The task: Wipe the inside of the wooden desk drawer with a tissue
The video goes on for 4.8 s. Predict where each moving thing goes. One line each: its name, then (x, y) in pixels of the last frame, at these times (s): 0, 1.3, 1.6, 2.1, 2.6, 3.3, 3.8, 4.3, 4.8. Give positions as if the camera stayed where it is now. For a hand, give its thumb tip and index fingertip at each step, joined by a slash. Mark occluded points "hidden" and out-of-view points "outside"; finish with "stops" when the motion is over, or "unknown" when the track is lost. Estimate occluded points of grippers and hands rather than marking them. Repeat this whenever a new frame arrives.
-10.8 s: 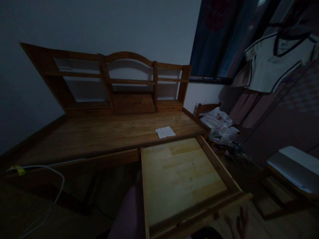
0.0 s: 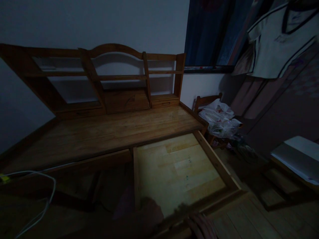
white tissue: hidden hidden (189, 174) (187, 171) (182, 161) (175, 148) (174, 148) (175, 147) (169, 146)

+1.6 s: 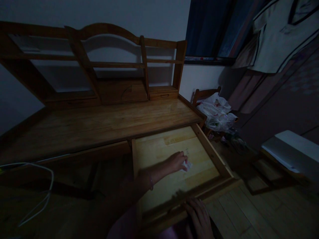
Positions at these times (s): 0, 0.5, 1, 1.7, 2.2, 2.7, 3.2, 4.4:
white tissue: (186, 165) (185, 162) (180, 153) (173, 140) (173, 141) (173, 140) (168, 138) (161, 138)
right hand: (192, 220)/(184, 205) (190, 223)/(184, 205) (192, 222)/(184, 205) (192, 221)/(184, 206) (184, 224)/(175, 200) (182, 219)/(177, 202) (180, 218)/(177, 202) (181, 219)/(178, 205)

